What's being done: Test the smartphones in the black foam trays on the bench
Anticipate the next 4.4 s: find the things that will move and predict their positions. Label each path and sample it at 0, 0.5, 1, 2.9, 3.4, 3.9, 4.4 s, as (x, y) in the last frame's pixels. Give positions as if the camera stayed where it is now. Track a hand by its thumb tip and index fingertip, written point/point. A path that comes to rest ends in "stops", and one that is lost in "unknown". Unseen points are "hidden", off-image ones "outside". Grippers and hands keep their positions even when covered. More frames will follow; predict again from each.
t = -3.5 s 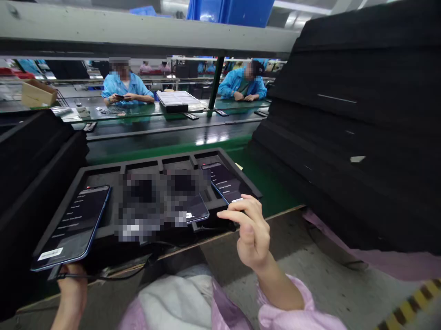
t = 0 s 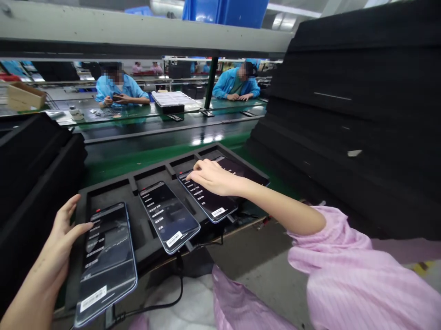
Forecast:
right hand: (192, 175)/(188, 184) (188, 179)/(183, 187) (167, 181)/(164, 186) (225, 153)/(218, 161) (223, 156)/(219, 167) (191, 173)/(190, 181) (148, 195)/(146, 193)

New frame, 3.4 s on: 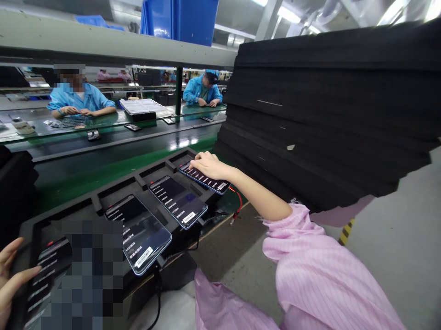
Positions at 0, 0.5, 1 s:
right hand: (190, 162)/(188, 172) (159, 183)/(160, 191) (111, 215)/(110, 211)

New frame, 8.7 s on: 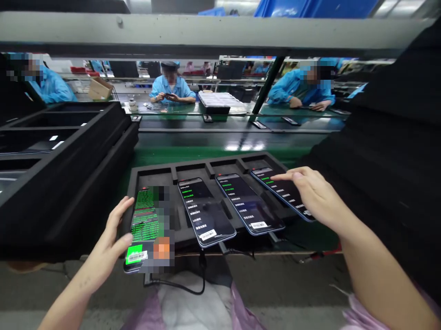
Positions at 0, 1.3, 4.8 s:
left hand: (129, 226)/(130, 202) (122, 220)/(134, 207) unknown
right hand: (290, 174)/(268, 182) (206, 194)/(201, 200) (334, 199)/(300, 206)

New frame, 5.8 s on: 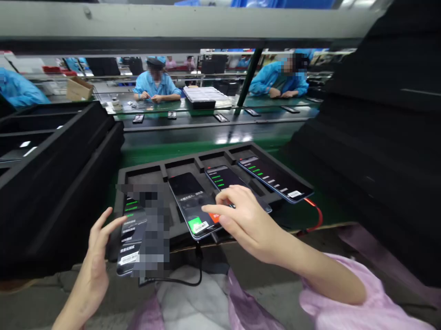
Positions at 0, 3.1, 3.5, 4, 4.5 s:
right hand: (220, 216)/(203, 212) (254, 185)/(264, 160) (253, 189)/(266, 161) (251, 193)/(258, 165) (252, 191)/(253, 165)

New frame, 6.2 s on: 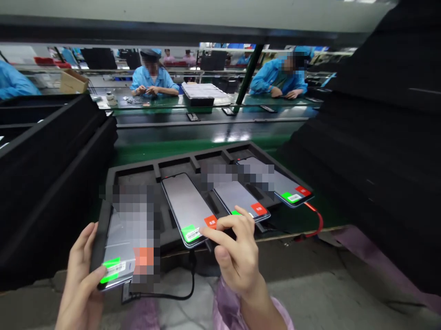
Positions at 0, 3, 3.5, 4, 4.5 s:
left hand: (98, 256)/(92, 225) (103, 278)/(107, 237) (107, 279)/(110, 238) (106, 277)/(110, 239) (100, 280)/(110, 239)
right hand: (221, 245)/(197, 231) outside/(155, 292) (158, 298)/(150, 263) (154, 287)/(146, 252) (150, 235)/(151, 212)

